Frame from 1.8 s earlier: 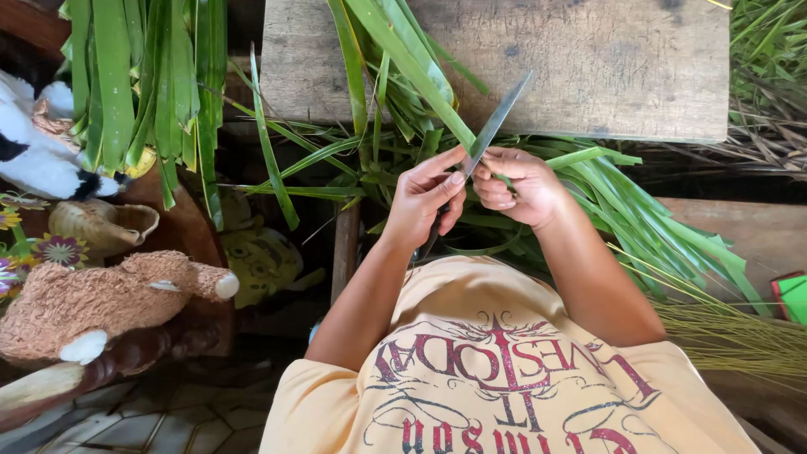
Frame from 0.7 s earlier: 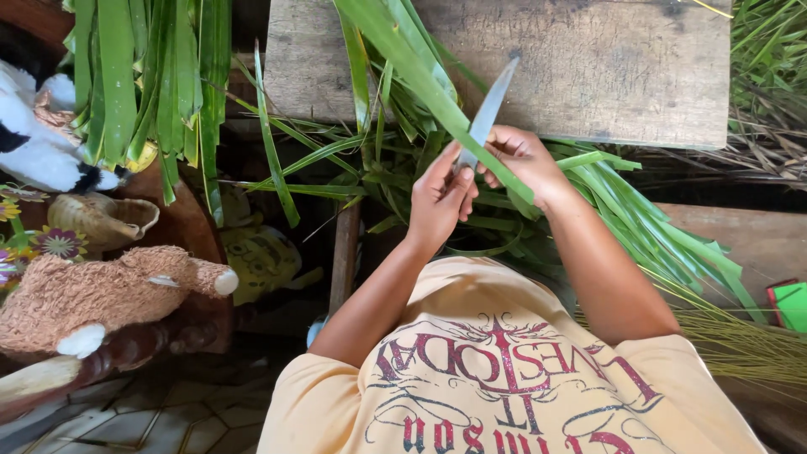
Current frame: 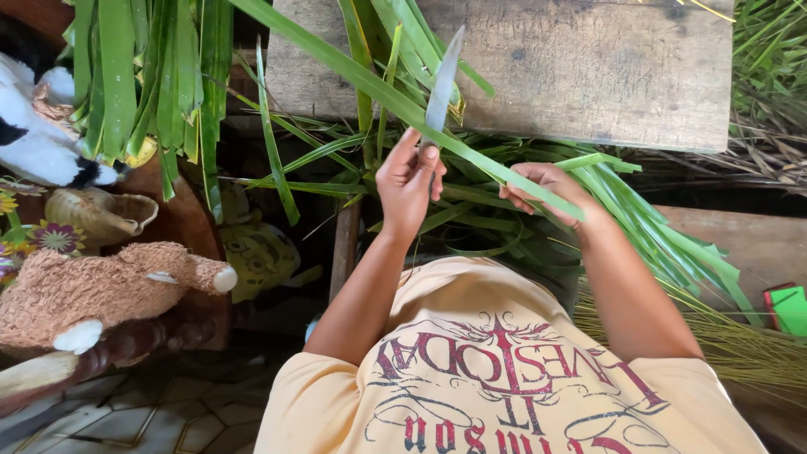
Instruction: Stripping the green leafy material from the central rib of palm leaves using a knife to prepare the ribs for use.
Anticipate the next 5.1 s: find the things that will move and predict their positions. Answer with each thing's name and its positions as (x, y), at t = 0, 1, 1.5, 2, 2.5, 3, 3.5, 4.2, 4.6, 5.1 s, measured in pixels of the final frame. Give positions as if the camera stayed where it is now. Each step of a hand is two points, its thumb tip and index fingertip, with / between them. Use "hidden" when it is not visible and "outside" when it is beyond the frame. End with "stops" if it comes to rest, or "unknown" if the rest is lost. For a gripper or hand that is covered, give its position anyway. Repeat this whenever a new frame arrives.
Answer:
knife with black handle: (436, 113) (444, 119) (406, 110) (442, 121) (445, 125) (451, 126) (453, 131) (449, 135) (421, 119) (492, 155)
palm leaf with thin central rib: (397, 103) (428, 124) (392, 110) (404, 101) (420, 100) (432, 107) (434, 112) (496, 115) (449, 134) (441, 119)
left hand: (432, 153)/(421, 122) (440, 156)/(430, 126) (410, 142)/(394, 112) (439, 156)/(427, 126) (442, 160)/(428, 125) (443, 162)/(436, 126) (441, 167)/(436, 134) (442, 167)/(427, 123) (421, 144)/(408, 109) (480, 183)/(478, 142)
right hand: (506, 186)/(504, 194) (501, 169)/(492, 169) (510, 180)/(505, 182) (467, 154)/(461, 153) (455, 137)/(442, 123) (446, 157)/(452, 159) (444, 153)/(453, 166) (453, 148)/(457, 152) (487, 164)/(483, 171) (491, 153)/(492, 165)

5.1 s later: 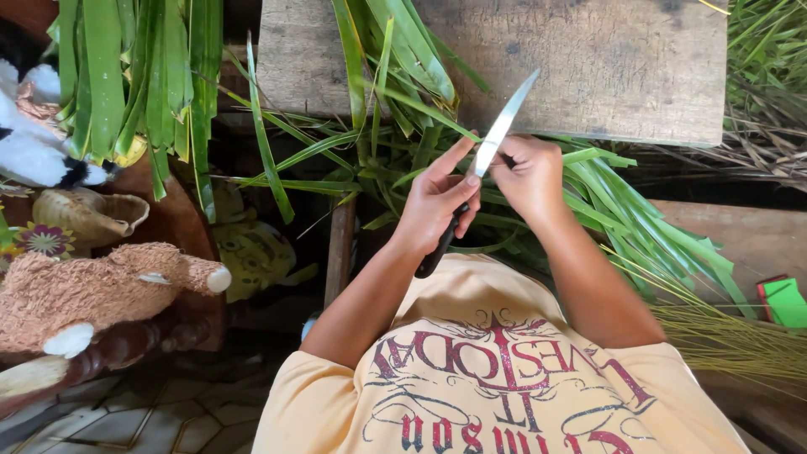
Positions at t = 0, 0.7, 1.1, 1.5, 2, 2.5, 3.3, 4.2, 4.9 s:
knife with black handle: (487, 151) (432, 114) (424, 101) (388, 89) (454, 122) (495, 157) (441, 116) (414, 104) (499, 156)
palm leaf with thin central rib: (435, 115) (416, 106) (417, 114) (420, 142) (458, 136) (449, 111) (428, 114) (441, 128) (440, 105)
left hand: (475, 179)/(473, 138) (430, 144)/(423, 110) (422, 141)/(411, 105) (396, 128)/(372, 89) (447, 152)/(445, 119) (483, 183)/(482, 141) (437, 149)/(427, 117) (415, 136)/(403, 102) (491, 182)/(487, 143)
right hand: (486, 148)/(487, 161) (473, 156)/(462, 150) (476, 173)/(449, 148) (485, 181)/(460, 170) (471, 168)/(468, 121) (499, 159)/(490, 169) (476, 167)/(464, 153) (494, 175)/(482, 164) (506, 157)/(506, 158)

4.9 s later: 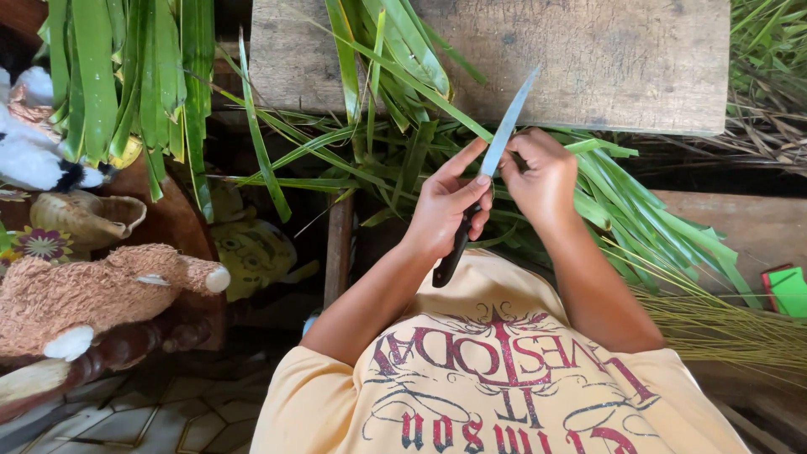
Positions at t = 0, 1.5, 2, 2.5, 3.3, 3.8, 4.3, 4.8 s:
knife with black handle: (496, 151) (459, 128) (458, 127) (458, 120) (481, 137) (444, 113) (430, 105) (508, 157)
palm leaf with thin central rib: (435, 101) (432, 106) (434, 109) (453, 120) (435, 119) (435, 129) (448, 125) (650, 110)
left hand: (488, 178)/(484, 138) (456, 158)/(437, 116) (454, 158)/(442, 119) (450, 155)/(440, 116) (470, 167)/(469, 139) (442, 146)/(435, 119) (430, 140)/(416, 109) (487, 188)/(492, 151)
right hand: (503, 152)/(503, 153) (490, 151)/(481, 135) (488, 170)/(487, 128) (495, 171)/(494, 174) (488, 160)/(493, 169) (483, 166)/(482, 157) (503, 156)/(494, 151) (565, 116)/(551, 120)

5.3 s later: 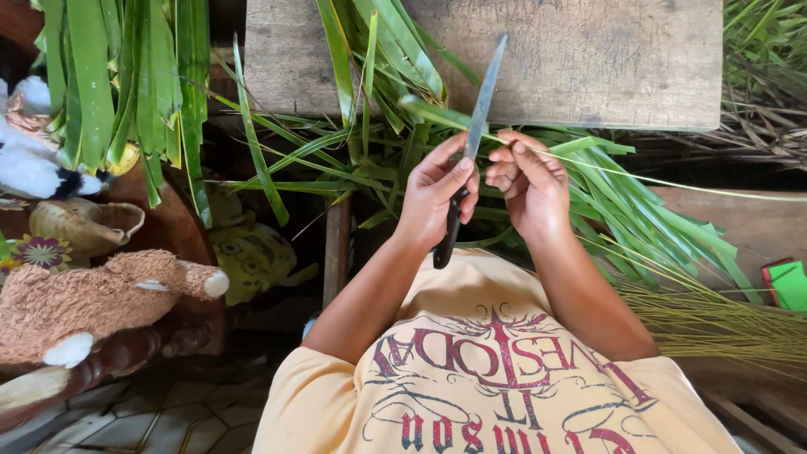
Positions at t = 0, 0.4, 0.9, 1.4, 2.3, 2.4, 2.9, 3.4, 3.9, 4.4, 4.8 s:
knife with black handle: (475, 132) (468, 128) (479, 139) (474, 143) (443, 120) (446, 120) (469, 133) (475, 136) (436, 108) (427, 104) (437, 97)
palm leaf with thin central rib: (530, 150) (460, 133) (447, 104) (450, 113) (447, 142) (450, 143) (461, 129) (460, 126) (455, 151) (464, 166) (473, 176)
left hand: (469, 162)/(469, 132) (462, 159)/(461, 128) (471, 168)/(469, 128) (461, 164)/(454, 120) (438, 147)/(410, 98) (439, 150)/(413, 99) (457, 163)/(445, 118) (464, 165)/(457, 126) (432, 143)/(415, 104) (427, 132)/(414, 103) (435, 119)/(426, 95)
right hand: (517, 147)/(504, 135) (501, 163)/(495, 167) (486, 133)/(484, 152) (483, 145)/(477, 151) (477, 163)/(469, 163) (482, 165)/(475, 160) (491, 158)/(489, 157) (487, 151)/(485, 155) (488, 168)/(484, 169) (476, 176)/(469, 177) (483, 182)/(475, 180)

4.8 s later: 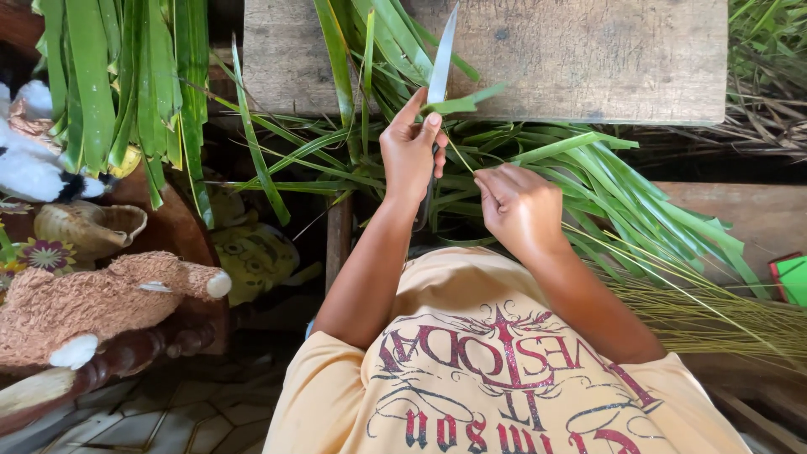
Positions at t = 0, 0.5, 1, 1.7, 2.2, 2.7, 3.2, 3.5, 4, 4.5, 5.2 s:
knife with black handle: (436, 95) (441, 107) (512, 148) (486, 110) (534, 164) (586, 213) (609, 237) (599, 241) (564, 207) (465, 157) (400, 139)
palm leaf with thin central rib: (473, 174) (524, 150) (518, 158) (560, 204) (608, 231) (628, 250) (667, 266) (652, 262) (655, 249) hidden hidden
left hand: (434, 116)/(425, 92) (444, 135)/(418, 81) (500, 174)/(501, 137) (483, 136)/(479, 107) (539, 186)/(539, 157) (579, 235)/(585, 208) (599, 255)/(609, 233) (595, 258)/(602, 233) (565, 231)/(558, 199) (471, 179)/(465, 148) (411, 163)/(401, 137)
right hand: (483, 180)/(475, 178) (530, 153)/(521, 157) (520, 162)/(516, 167) (537, 179)/(534, 181) (591, 219)/(589, 220) (595, 238)/(594, 236) (613, 253)/(609, 254) (604, 265)/(599, 266) (582, 249)/(587, 242) (520, 164)/(520, 146) (431, 61)/(442, 61)

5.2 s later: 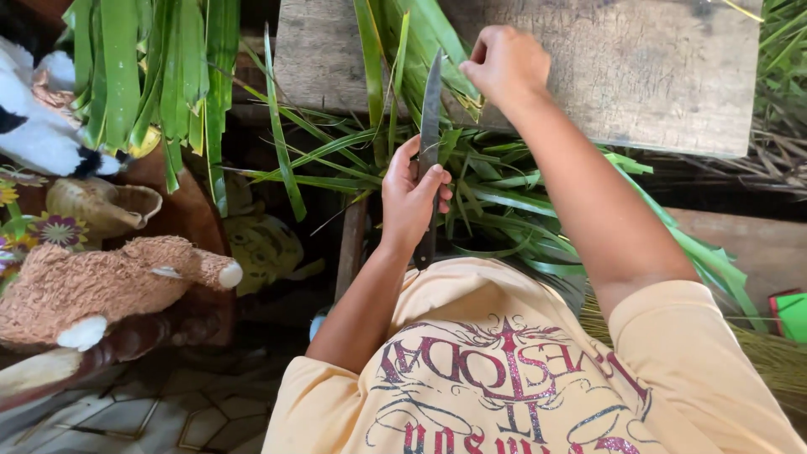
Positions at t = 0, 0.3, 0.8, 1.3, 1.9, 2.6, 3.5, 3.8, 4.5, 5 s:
knife with black handle: (429, 141) (441, 135) (488, 145) (504, 169) (514, 165) (467, 109) (466, 121) (499, 122) (492, 112) (484, 115)
broad green palm leaf: (435, 38) (460, 32) (467, 59) (462, 85) (476, 92) (476, 119) (462, 121) (483, 113) (494, 114) (498, 128)
left hand: (437, 167)/(429, 140) (447, 163)/(436, 124) (481, 165)/(467, 123) (495, 183)/(499, 155) (495, 183)/(506, 157) (463, 137)/(453, 111) (465, 151)/(457, 127) (490, 149)/(484, 124) (489, 136)/(480, 112) (482, 140)/(472, 115)
right hand: (463, 66)/(474, 66) (495, 64)/(489, 46) (505, 140)/(500, 131) (518, 162)/(511, 165) (527, 162)/(520, 171) (539, 199)/(518, 191) (531, 174)/(526, 181) (501, 150)/(495, 149) (519, 136)/(515, 135) (520, 141)/(509, 144)

